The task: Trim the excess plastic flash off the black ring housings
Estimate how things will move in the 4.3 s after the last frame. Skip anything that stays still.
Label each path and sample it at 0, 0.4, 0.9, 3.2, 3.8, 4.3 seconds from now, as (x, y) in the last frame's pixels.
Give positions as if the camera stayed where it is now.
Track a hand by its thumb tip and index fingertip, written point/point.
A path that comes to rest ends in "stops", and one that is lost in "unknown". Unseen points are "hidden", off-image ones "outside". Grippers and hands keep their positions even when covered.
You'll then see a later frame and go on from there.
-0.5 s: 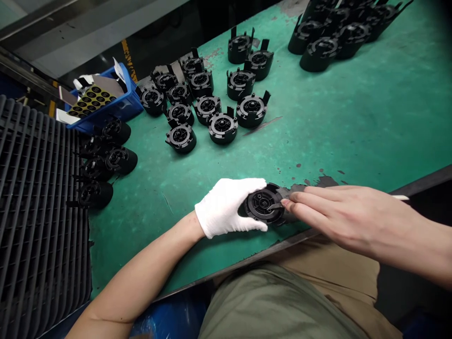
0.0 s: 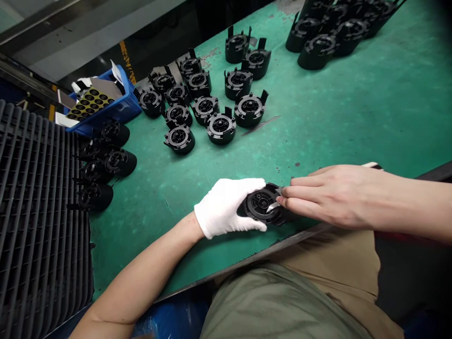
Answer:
black plastic ring housing: (265, 204) (264, 205) (262, 203) (266, 210) (259, 207) (246, 215)
metal trimming knife: (275, 205) (274, 206) (277, 204) (308, 206) (296, 219) (295, 233)
left hand: (275, 240)/(270, 193) (272, 239)/(269, 189) (271, 237)/(267, 186) (273, 243)/(269, 193) (255, 227)/(249, 180) (268, 240)/(232, 200)
right hand: (290, 199)/(288, 200) (291, 196)/(288, 213) (291, 198)/(296, 209) (318, 212)/(308, 206) (284, 219)/(275, 198) (285, 238)/(269, 222)

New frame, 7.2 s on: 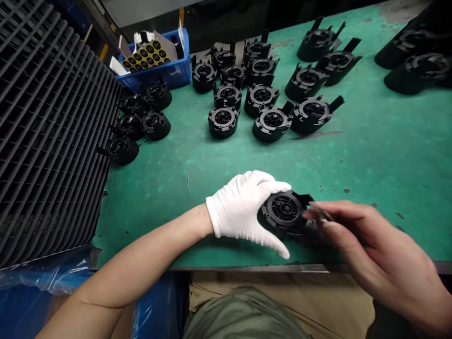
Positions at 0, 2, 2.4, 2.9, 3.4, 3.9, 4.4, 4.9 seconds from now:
black plastic ring housing: (286, 211) (272, 215) stops
metal trimming knife: (319, 214) (288, 212) (296, 211) (307, 209) (295, 210) (295, 210) (298, 216) (293, 213)
left hand: (293, 262)/(291, 189) (277, 263)/(288, 197) (276, 264)/(287, 197) (276, 261)/(287, 196) (270, 254)/(288, 198) (270, 252)/(288, 199) stops
right hand: (325, 217)/(311, 202) (332, 219)/(295, 207) unknown

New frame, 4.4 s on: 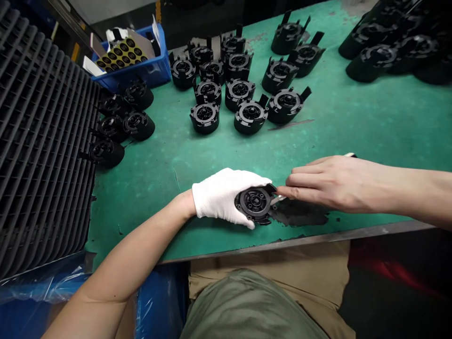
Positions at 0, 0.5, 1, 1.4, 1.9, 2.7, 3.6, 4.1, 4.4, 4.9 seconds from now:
black plastic ring housing: (256, 202) (256, 203) (256, 202) (255, 201) (255, 201) (259, 213) stops
metal trimming knife: (278, 199) (274, 197) (272, 201) (273, 201) (273, 203) (283, 220) (280, 220) (279, 214) (279, 222) (276, 212)
left hand: (257, 231)/(271, 185) (257, 232)/(271, 183) (258, 231)/(271, 182) (258, 230)/(269, 183) (256, 232)/(268, 182) (263, 251)/(271, 197) (264, 252)/(272, 199) (262, 252)/(272, 197) stops
right hand: (301, 187)/(272, 193) (318, 203)/(279, 192) (314, 197)/(272, 193) (306, 194)/(271, 194) (299, 199)/(272, 196) (311, 231)/(282, 208) (323, 230)/(285, 213) (319, 224)/(284, 207) (319, 230)/(281, 214) (309, 221)/(279, 209)

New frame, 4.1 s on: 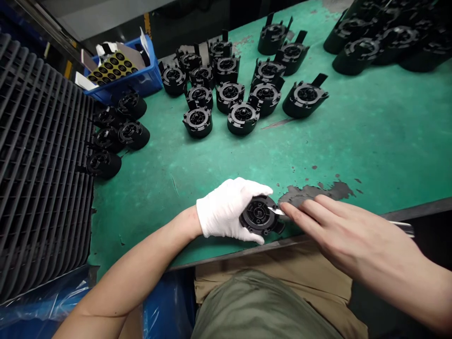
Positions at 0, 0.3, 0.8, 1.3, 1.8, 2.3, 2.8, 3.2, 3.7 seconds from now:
black plastic ring housing: (259, 216) (259, 215) (259, 214) (259, 210) (253, 201) (253, 202) (254, 203) (251, 189) (251, 191)
metal trimming knife: (278, 212) (279, 220) (275, 210) (291, 203) (281, 197) (274, 199) (273, 203) (297, 189) (265, 192)
left hand: (265, 253)/(270, 195) (265, 252)/(270, 195) (267, 251)/(270, 193) (264, 244)/(268, 187) (256, 235)/(262, 184) (259, 226)/(260, 195) (258, 223)/(260, 197) (267, 223)/(244, 176) (268, 217)/(242, 179)
right hand: (318, 219)/(282, 205) (319, 225)/(280, 212) (308, 217)/(278, 207) (304, 202)/(276, 187) (297, 204)/(276, 195) (303, 204)/(277, 198) (306, 205)/(273, 199) (305, 196)/(284, 184) (311, 209)/(270, 188)

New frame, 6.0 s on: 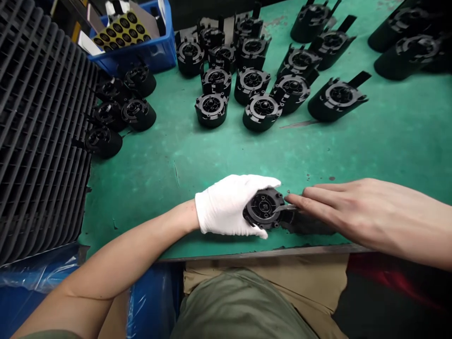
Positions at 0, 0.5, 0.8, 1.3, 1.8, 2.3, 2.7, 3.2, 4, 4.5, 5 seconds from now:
black plastic ring housing: (265, 208) (264, 208) (264, 199) (264, 192) (262, 200) (262, 202) (262, 201) stops
metal trimming knife: (286, 208) (306, 211) (322, 213) (313, 229) (283, 205) (283, 206) (281, 205) (282, 205) (277, 206) (276, 204) (274, 202)
left hand: (268, 239)/(282, 188) (267, 239)/(279, 189) (278, 239)/(271, 187) (279, 232)/(263, 185) (270, 236)/(271, 184) (278, 234)/(263, 198) (272, 234)/(268, 190) (264, 231)/(276, 180) (269, 230)/(265, 178) (270, 229)/(265, 179) (269, 224)/(264, 176)

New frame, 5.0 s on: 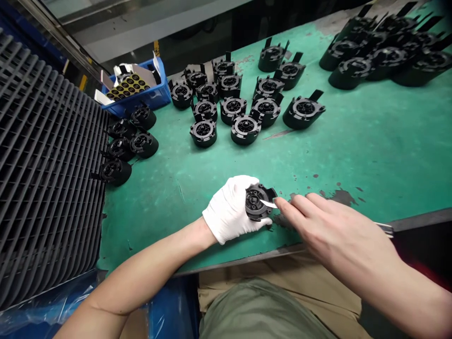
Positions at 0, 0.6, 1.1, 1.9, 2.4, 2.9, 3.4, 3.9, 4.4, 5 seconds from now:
black plastic ring housing: (258, 202) (264, 203) (263, 203) (262, 204) (263, 205) (261, 204) (264, 213) stops
metal trimming knife: (270, 204) (279, 194) (297, 201) (278, 199) (277, 202) (275, 203) (294, 221) (284, 220) (281, 219) (281, 211)
left hand: (271, 226)/(258, 182) (273, 222)/(260, 187) (276, 236)/(262, 184) (273, 222)/(265, 186) (271, 221)/(265, 187) (273, 221)/(266, 194) (278, 250)/(267, 187) (280, 245)/(271, 203) (279, 241)/(272, 203) (279, 241)/(271, 205)
right hand: (300, 213)/(280, 207) (303, 207)/(283, 203) (306, 215)/(291, 197) (323, 207)/(283, 197) (315, 205)/(282, 201) (307, 197)/(280, 200) (310, 231)/(291, 210) (325, 239)/(286, 213) (312, 232)/(291, 223) (314, 224)/(288, 216)

